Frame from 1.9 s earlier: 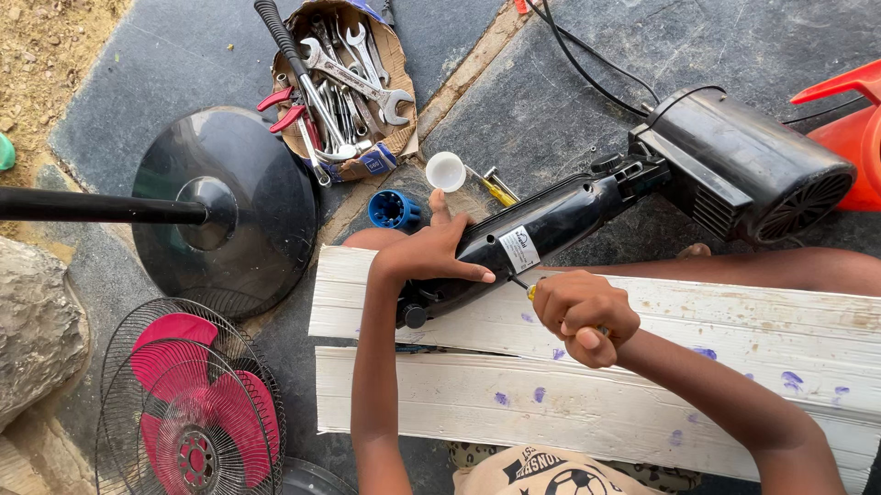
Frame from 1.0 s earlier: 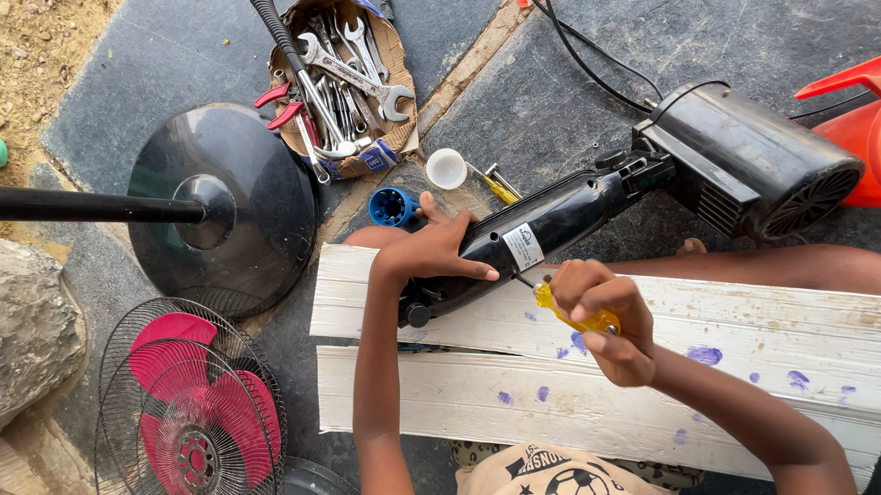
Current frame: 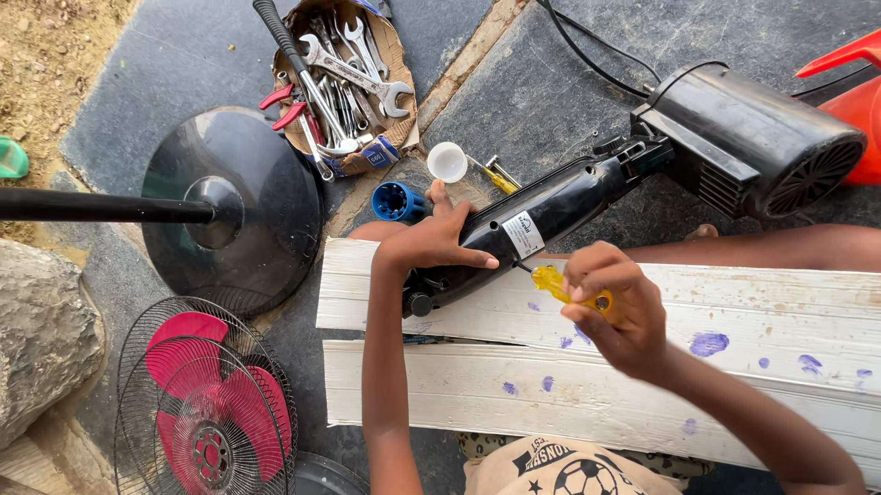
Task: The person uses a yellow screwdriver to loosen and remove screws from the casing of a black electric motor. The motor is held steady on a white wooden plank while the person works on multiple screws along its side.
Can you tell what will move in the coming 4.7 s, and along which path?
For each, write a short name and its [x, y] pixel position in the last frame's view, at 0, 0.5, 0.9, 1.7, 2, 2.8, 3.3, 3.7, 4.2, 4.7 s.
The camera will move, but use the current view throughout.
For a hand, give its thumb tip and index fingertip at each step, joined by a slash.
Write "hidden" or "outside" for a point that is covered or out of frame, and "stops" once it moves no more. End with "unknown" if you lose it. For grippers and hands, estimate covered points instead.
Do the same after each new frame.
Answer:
right hand: [567, 308]/[577, 292] [633, 313]/[599, 334] [596, 315]/[596, 335] [601, 351]/[599, 358] [618, 334]/[615, 337] [620, 360]/[597, 336] [606, 345]/[587, 359] [618, 302]/[603, 291] [607, 307]/[629, 307] [614, 322]/[600, 322]

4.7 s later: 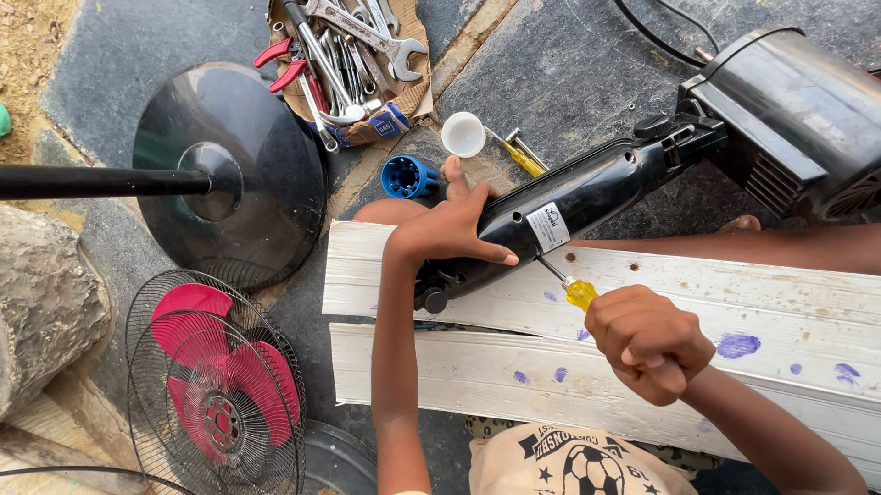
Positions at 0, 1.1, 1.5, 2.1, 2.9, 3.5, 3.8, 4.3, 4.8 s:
yellow-handled screwdriver: [581, 294] [582, 294] [578, 320] [593, 335] [578, 327] [576, 326] [578, 314] [646, 423] [604, 326]
black fan motor with neck casing: [665, 151] [670, 150] [669, 172] [665, 182] [665, 163] [661, 172] [657, 158] stops
left hand: [510, 265]/[489, 197] [514, 266]/[491, 193] [561, 334]/[623, 268] [578, 348]/[580, 342] [602, 217]/[561, 179] [601, 215]/[567, 180] [593, 206]/[564, 173] [571, 158]/[567, 164] [570, 166]/[564, 174]
right hand: [643, 352]/[627, 351] [602, 330]/[644, 347] [623, 362]/[643, 372] [591, 372]/[619, 339] [563, 328]/[585, 353] [592, 360]/[586, 318] [559, 320]/[578, 313] [621, 430]/[644, 384] [600, 356]/[604, 298]

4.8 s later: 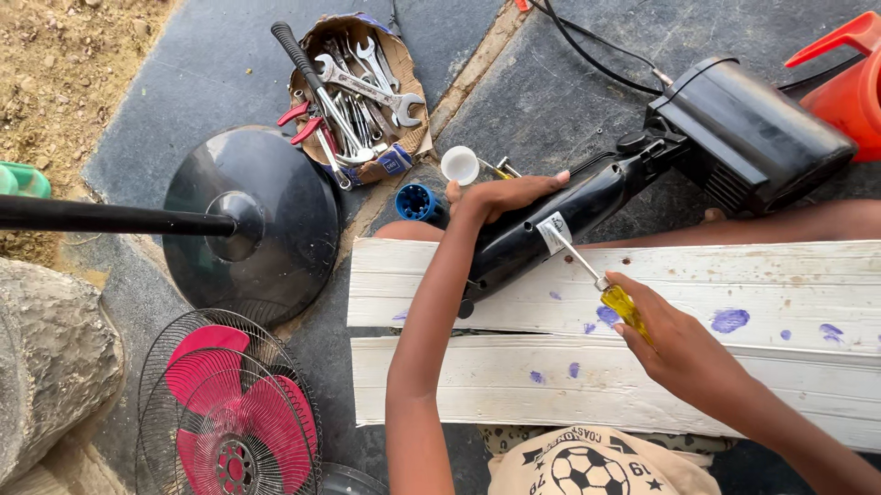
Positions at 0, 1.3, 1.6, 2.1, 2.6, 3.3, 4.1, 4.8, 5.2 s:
yellow-handled screwdriver: [615, 298] [590, 230] [593, 231] [576, 228] [602, 237] [603, 250] [600, 245] [608, 242] [592, 254]
black fan motor with neck casing: [641, 164] [648, 157] [646, 158] [655, 151] stops
left hand: [567, 173]/[561, 188] [569, 172]/[549, 199] [571, 166]/[557, 192] [577, 211]/[586, 205] [577, 254]/[569, 248] [570, 249]/[571, 244] [571, 246]/[574, 239] [573, 252]/[578, 242] [564, 257]/[574, 243]
right hand: [616, 325]/[612, 274] [627, 271]/[612, 253] [623, 271]/[606, 252] [618, 260]/[603, 227] [601, 254]/[626, 229] [621, 312]/[643, 264] [642, 321]/[641, 268] [636, 311]/[661, 266] [614, 301]/[676, 309]

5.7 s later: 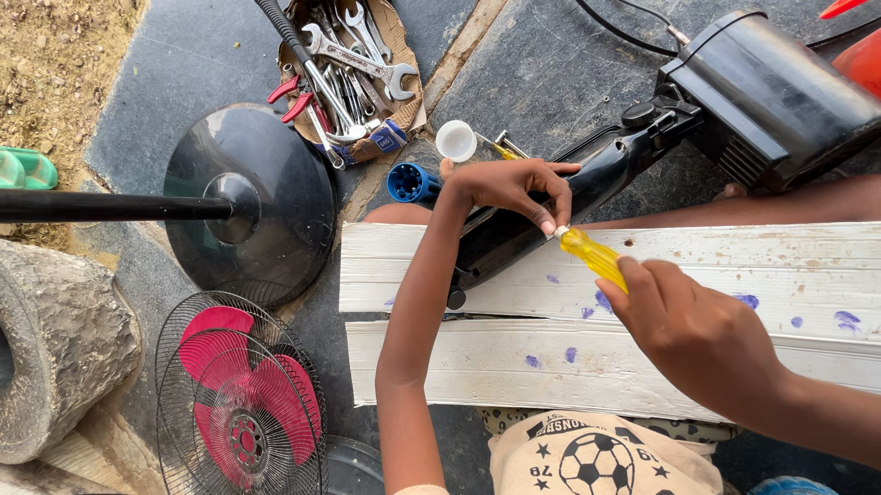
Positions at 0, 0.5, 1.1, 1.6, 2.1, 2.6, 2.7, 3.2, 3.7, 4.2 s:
yellow-handled screwdriver: [574, 242] [572, 239] [571, 240] [571, 243] [571, 247] [564, 254] [560, 255] [561, 249] [561, 240] [565, 234]
black fan motor with neck casing: [647, 135] [645, 135] [647, 135] [647, 142] [649, 143] [644, 139] [640, 138] [626, 148] [625, 154] [618, 151]
left hand: [549, 241]/[558, 231] [551, 234]/[556, 231] [549, 236]/[552, 233] [546, 247]/[550, 234] [543, 245]/[556, 231] [541, 246]/[551, 233] [540, 247]/[551, 234] [542, 243]/[549, 235] [541, 256]/[533, 233] [543, 253]/[547, 233]
right hand: [609, 299]/[633, 266] [628, 303]/[613, 264] [622, 298]/[618, 252] [591, 293]/[625, 248] [607, 298]/[615, 251] [596, 300]/[605, 265] [620, 284]/[601, 256] [588, 281]/[613, 282] [574, 262]/[591, 229] [569, 251]/[606, 261]

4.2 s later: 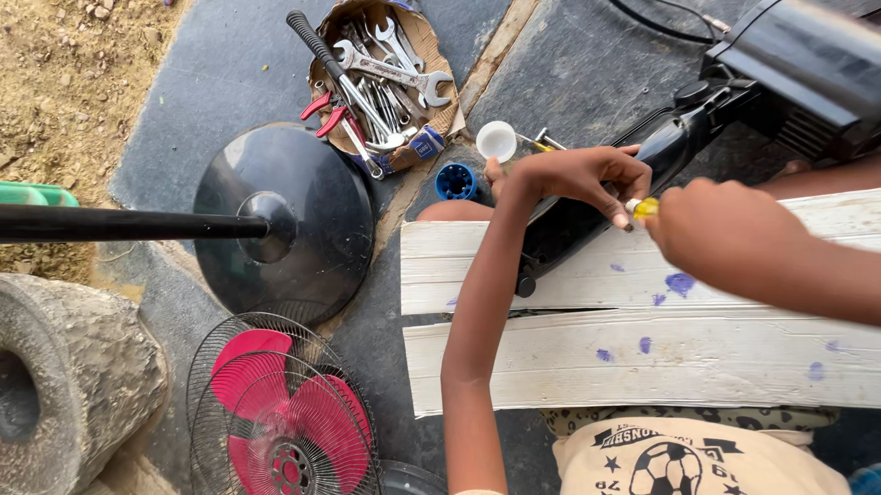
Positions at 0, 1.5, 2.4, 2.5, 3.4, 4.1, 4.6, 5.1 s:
yellow-handled screwdriver: [644, 209] [654, 213] [752, 217] [782, 219] [848, 128] [831, 110] [823, 116] [822, 121]
black fan motor with neck casing: [705, 115] [700, 108] [726, 95] [731, 90] [717, 103] [718, 112] stops
left hand: [626, 228]/[626, 209] [629, 231]/[631, 210] [637, 162]/[644, 173] [637, 158]/[646, 168] [625, 135]/[618, 136] [630, 142]/[621, 142] stops
right hand: [651, 226]/[692, 232] [664, 245]/[703, 238] [783, 259]/[801, 217] [814, 256]/[818, 202] [874, 163]/[872, 117] [867, 138]/[844, 100] [852, 143]/[843, 106] [854, 152]/[846, 113]

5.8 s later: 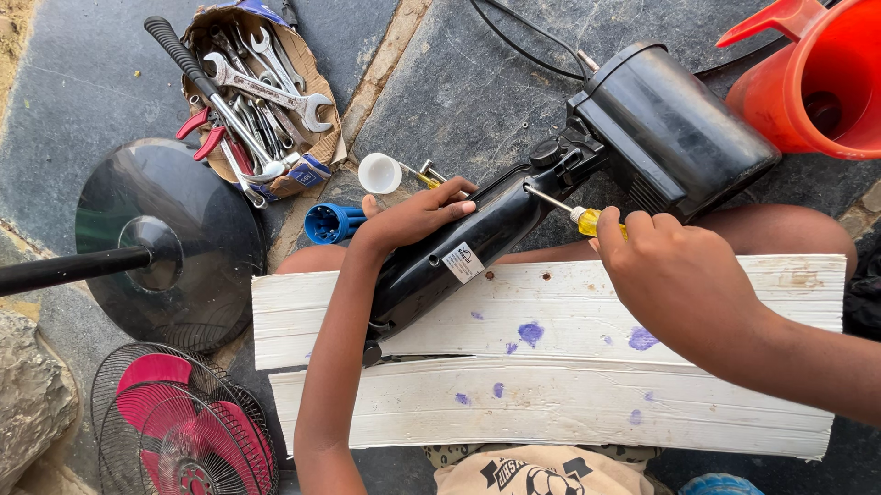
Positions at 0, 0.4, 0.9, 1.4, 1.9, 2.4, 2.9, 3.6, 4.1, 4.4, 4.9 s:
left hand: [473, 204]/[475, 194] [480, 205]/[487, 179] [481, 203]/[485, 179] [483, 202]/[484, 183] [484, 204]/[484, 184] [485, 205]/[485, 183] [483, 203]/[485, 183] [485, 204]/[486, 183] stops
right hand: [615, 250]/[628, 238] [608, 240]/[635, 209] [609, 272]/[635, 236] [621, 268]/[655, 215] [627, 271]/[655, 225] [619, 280]/[651, 238] [628, 258]/[665, 201] [631, 236]/[671, 235] [606, 251]/[651, 239] [620, 255]/[644, 213] [636, 237]/[653, 234]

